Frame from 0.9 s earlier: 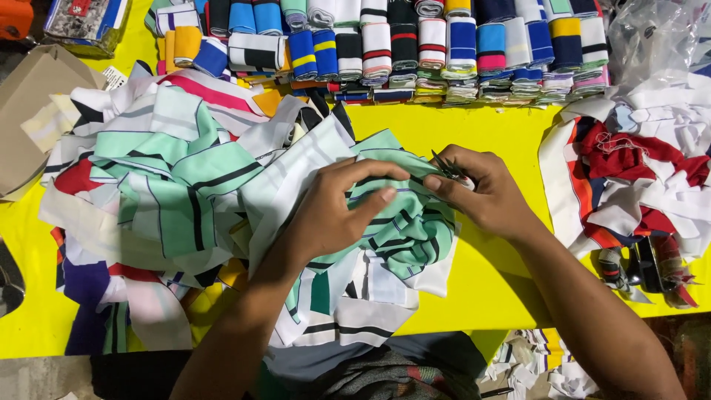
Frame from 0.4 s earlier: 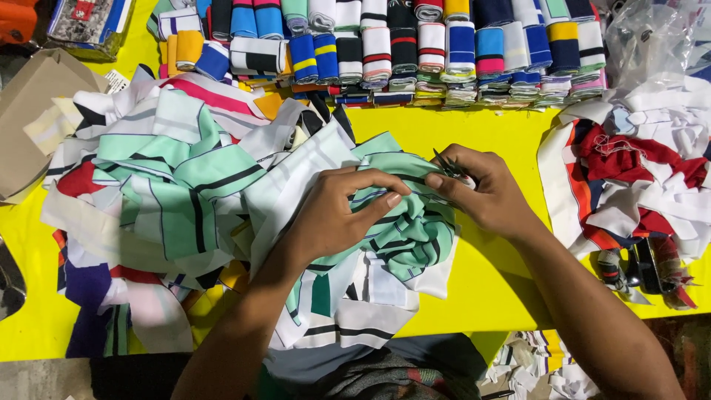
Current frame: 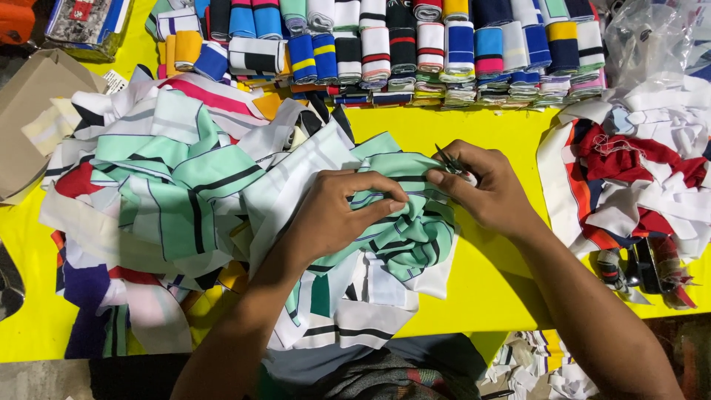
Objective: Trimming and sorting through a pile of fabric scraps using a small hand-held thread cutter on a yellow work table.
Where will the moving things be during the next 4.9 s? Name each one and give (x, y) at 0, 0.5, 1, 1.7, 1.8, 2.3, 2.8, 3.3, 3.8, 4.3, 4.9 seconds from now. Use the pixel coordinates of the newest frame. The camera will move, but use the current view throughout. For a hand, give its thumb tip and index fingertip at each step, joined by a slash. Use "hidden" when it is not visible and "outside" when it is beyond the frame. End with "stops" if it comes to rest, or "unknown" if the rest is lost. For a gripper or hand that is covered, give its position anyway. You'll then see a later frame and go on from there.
small thread cutter: (457, 168) (456, 167) (455, 167) (438, 194) (436, 192) (436, 189) (436, 190) stops
left hand: (398, 201)/(408, 200) (392, 192)/(410, 187) (400, 201)/(408, 185) (394, 190)/(402, 175) (394, 191)/(403, 178) (390, 191)/(402, 179) (396, 198)/(410, 183) (396, 203)/(410, 188) stops
right hand: (436, 175)/(433, 175) (435, 172)/(430, 168) (437, 169)/(430, 156) (427, 200)/(411, 190) (428, 198)/(411, 188) (428, 196)/(409, 182) (428, 197)/(408, 187) stops

